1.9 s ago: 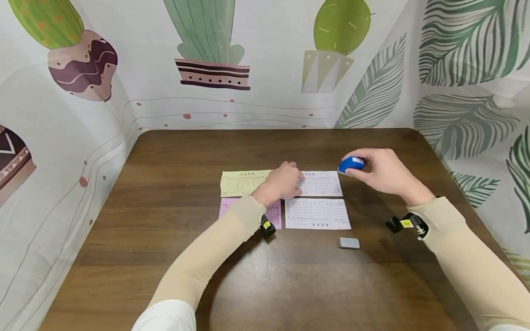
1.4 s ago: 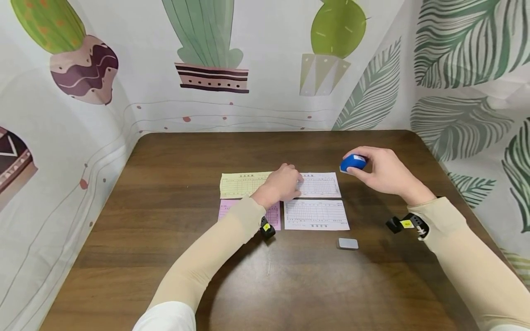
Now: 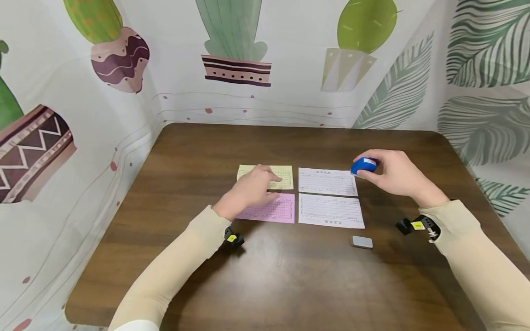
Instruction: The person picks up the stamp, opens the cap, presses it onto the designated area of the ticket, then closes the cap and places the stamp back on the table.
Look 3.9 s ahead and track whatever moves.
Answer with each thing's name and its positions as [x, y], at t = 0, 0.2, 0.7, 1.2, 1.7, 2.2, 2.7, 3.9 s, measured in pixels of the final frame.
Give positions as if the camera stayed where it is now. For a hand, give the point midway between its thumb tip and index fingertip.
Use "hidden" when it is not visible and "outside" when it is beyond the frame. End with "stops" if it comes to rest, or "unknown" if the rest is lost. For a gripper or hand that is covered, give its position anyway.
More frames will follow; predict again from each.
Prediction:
blue stamp: [364, 165] [363, 166] [359, 166] [357, 167] [354, 169] [342, 167] [320, 169] [290, 197]
left hand: [281, 188] [268, 193] [255, 203] [255, 206] stops
right hand: [358, 168] [358, 168] [354, 168] [353, 169] [350, 172] [338, 171] [316, 174] [284, 202]

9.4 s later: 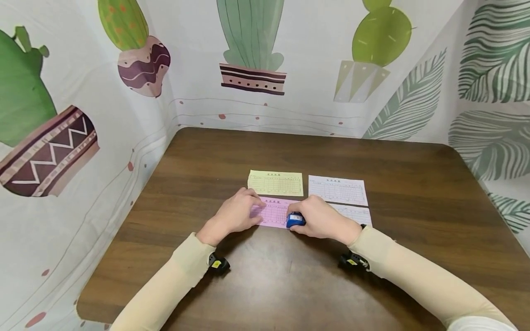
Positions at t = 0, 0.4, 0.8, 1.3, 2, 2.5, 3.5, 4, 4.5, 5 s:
blue stamp: [296, 221] [296, 220] [296, 220] [296, 220] [303, 205] [312, 200] [325, 200] [339, 203] [351, 203] [366, 201]
right hand: [290, 225] [290, 225] [289, 226] [289, 225] [297, 210] [306, 205] [320, 205] [332, 207] [344, 208] [360, 207]

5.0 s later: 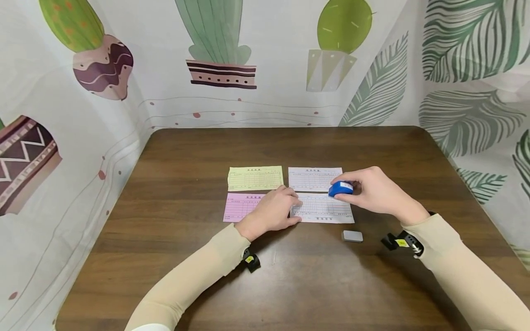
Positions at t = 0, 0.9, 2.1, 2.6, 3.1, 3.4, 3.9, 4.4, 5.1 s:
blue stamp: [340, 189] [359, 187] [360, 191] [356, 197] [349, 206] [348, 209] stops
right hand: [335, 195] [353, 192] [355, 197] [351, 202] [345, 211] [343, 215] stops

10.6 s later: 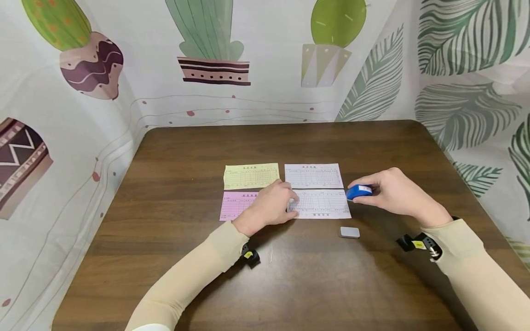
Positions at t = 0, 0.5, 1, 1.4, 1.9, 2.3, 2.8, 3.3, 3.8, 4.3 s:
blue stamp: [359, 192] [367, 188] [368, 184] [370, 184] [376, 182] [378, 179] [377, 174] [370, 173] [357, 178] [343, 184]
translucent grey stamp cap: [349, 232] [349, 232] [349, 232] [351, 231] [339, 216] [309, 198] [293, 192] [292, 190] [299, 188] [311, 188]
left hand: [300, 208] [316, 212] [350, 228] [356, 234] [345, 216] [317, 198] [300, 193] [299, 191] [306, 187] [319, 185]
right hand: [354, 199] [362, 194] [362, 190] [365, 190] [370, 187] [373, 185] [373, 180] [368, 179] [354, 182] [339, 187]

